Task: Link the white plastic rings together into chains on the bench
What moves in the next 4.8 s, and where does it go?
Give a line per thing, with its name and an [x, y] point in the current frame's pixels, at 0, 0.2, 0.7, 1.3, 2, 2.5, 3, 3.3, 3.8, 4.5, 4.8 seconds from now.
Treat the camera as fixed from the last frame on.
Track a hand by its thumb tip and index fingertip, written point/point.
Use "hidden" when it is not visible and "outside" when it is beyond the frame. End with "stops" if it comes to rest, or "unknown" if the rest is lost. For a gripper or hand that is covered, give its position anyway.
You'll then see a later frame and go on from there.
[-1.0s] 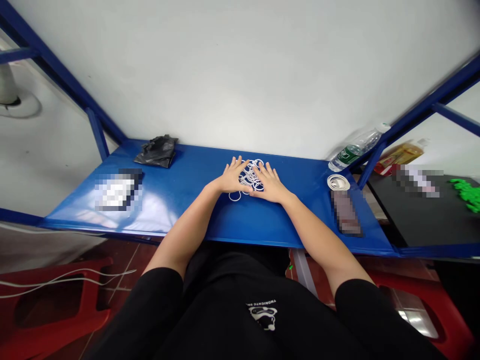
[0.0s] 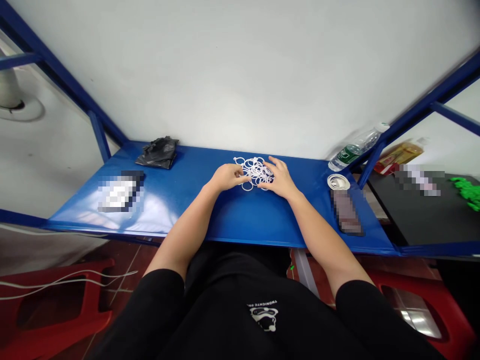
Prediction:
pile of white plastic rings: [254, 171] [256, 161] stops
white plastic ring: [247, 185] [249, 185] [252, 179] [253, 178] [255, 181] [260, 178] [257, 177] stops
left hand: [250, 180]/[242, 177] [247, 191]/[241, 184] [250, 183]/[250, 177] [251, 181]/[251, 180] [255, 186]/[253, 185] [258, 182]/[258, 182] [255, 177]/[256, 177] [255, 177]/[255, 177] [256, 178]/[253, 178] [257, 179]/[257, 177] [258, 178]/[253, 179]
right hand: [257, 184]/[261, 162] [260, 180]/[264, 180] [258, 183]/[258, 181] [258, 181]/[258, 179] [262, 177]/[260, 177] [261, 174]/[258, 173] [258, 177]/[256, 177] [258, 178]/[258, 179] [260, 177]/[258, 179] [260, 177]/[256, 178] [258, 177]/[254, 177]

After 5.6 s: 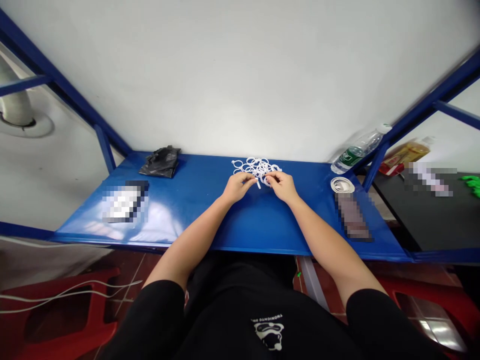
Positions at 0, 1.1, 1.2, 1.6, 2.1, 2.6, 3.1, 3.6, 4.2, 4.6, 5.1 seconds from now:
white plastic ring: [258, 183] [247, 203] [249, 207] stops
white plastic ring: hidden [277, 173] [277, 173] [275, 171] [260, 181] [260, 185] [260, 188] [258, 188] [258, 186] [250, 192] [251, 201]
left hand: [257, 179]/[254, 181] [259, 195]/[256, 190] [258, 193]/[255, 191] [254, 182]/[253, 180] [259, 184]/[260, 182] [256, 183]/[258, 181] [256, 185]/[256, 188] [255, 185]/[254, 190] [254, 184]/[254, 187] [252, 182]/[252, 184] [262, 201]/[254, 199]
right hand: [267, 177]/[264, 176] [284, 174]/[280, 171] [285, 173]/[280, 171] [278, 172]/[276, 163] [261, 182]/[260, 182] [259, 181]/[259, 182] [259, 183]/[258, 184] [260, 184]/[257, 186] [260, 184]/[256, 185] [255, 189]/[252, 189] [279, 173]/[277, 169]

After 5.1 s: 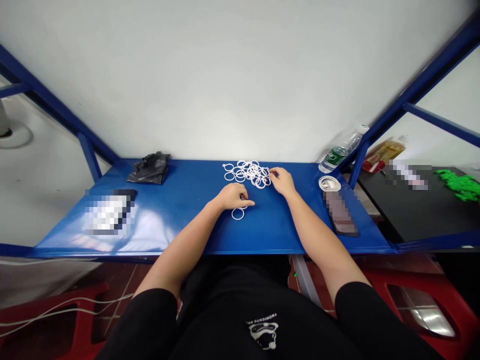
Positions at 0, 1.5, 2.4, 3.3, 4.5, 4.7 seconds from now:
white plastic ring: [243, 203] [237, 211] stops
white plastic ring: [266, 175] [251, 187] [252, 185] [251, 186] [250, 184] [244, 189]
left hand: [254, 203]/[246, 201] [253, 195]/[251, 176] [252, 190]/[252, 182] [248, 184]/[251, 181] [246, 184]/[247, 184] [243, 189]/[244, 188]
right hand: [270, 174]/[267, 171] [252, 185]/[247, 184] [253, 180]/[252, 179] [252, 183]/[251, 184] [253, 182]/[248, 183] [263, 175]/[258, 173]

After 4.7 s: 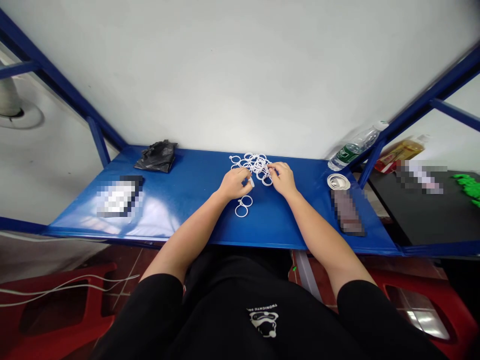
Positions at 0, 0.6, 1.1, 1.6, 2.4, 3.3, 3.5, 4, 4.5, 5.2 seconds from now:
white plastic ring: [251, 182] [245, 194] [243, 198] stops
white plastic ring: hidden [273, 174] [272, 175] [260, 177] [255, 178] [258, 183] [257, 182] [258, 182] [255, 185] [249, 192]
left hand: [249, 182]/[250, 181] [250, 188]/[251, 188] [253, 185]/[255, 183] [256, 181]/[258, 177] [254, 179]/[254, 176] [255, 180]/[257, 180] [255, 180]/[257, 180] [256, 180]/[258, 180] [253, 180]/[254, 181] [258, 193]/[250, 192]
right hand: [270, 169]/[265, 167] [277, 175]/[270, 174] [272, 178]/[272, 178] [263, 178]/[264, 180] [258, 179]/[253, 177] [259, 179]/[256, 180] [259, 179]/[256, 180] [260, 178]/[258, 181] [258, 179]/[255, 179] [285, 163]/[283, 163]

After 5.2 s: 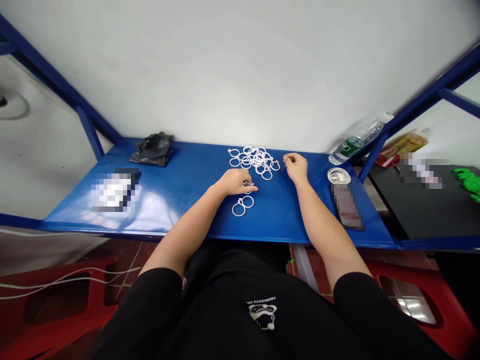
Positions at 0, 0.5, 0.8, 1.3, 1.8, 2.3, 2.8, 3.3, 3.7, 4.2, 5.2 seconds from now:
white plastic ring: [275, 166] [275, 165] [276, 168] [260, 172] [252, 173] [255, 176] [254, 177] [246, 175] [246, 185] hidden hidden
white plastic ring: hidden hidden hidden hidden hidden hidden hidden [266, 174] [266, 174] [271, 175] [256, 173]
left hand: [257, 188]/[249, 186] [258, 183]/[251, 185] [256, 179]/[251, 182] [255, 173]/[254, 169] [252, 169]/[254, 170] [253, 173]/[254, 173] [254, 174]/[255, 175] [244, 173]/[246, 173] [247, 177]/[247, 180] [254, 182]/[253, 182] [256, 173]/[255, 172]
right hand: [285, 156]/[283, 157] [275, 163]/[274, 160] [278, 164]/[275, 163] [262, 166]/[259, 161] [256, 170]/[254, 168] [256, 172]/[255, 173] [257, 173]/[256, 175] [263, 167]/[260, 167] [277, 162]/[275, 162] [271, 174]/[270, 172] [259, 172]/[255, 172]

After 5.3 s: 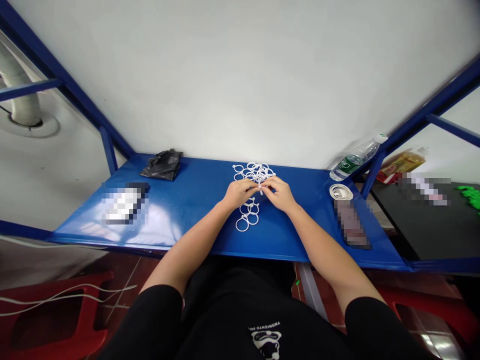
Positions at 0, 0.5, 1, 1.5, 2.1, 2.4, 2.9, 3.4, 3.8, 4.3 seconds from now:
white plastic ring: [260, 189] [261, 189] [259, 187] [250, 199] hidden hidden hidden hidden hidden hidden
white plastic ring: hidden hidden hidden [272, 180] [270, 182] [267, 182] [259, 187] [258, 191] stops
left hand: [260, 188]/[258, 188] [261, 186]/[261, 188] [258, 182]/[258, 185] [255, 193]/[255, 195] [261, 201]/[261, 201] [261, 196]/[259, 198] [257, 187]/[260, 184] [259, 186]/[261, 186] [259, 185]/[259, 187] [260, 186]/[259, 189]
right hand: [262, 187]/[259, 188] [263, 186]/[262, 188] [264, 184]/[261, 184] [273, 183]/[271, 178] [269, 184]/[267, 182] [268, 183]/[266, 182] [261, 188]/[259, 188] [261, 185]/[259, 186] [261, 185]/[258, 185] [261, 187]/[261, 188]

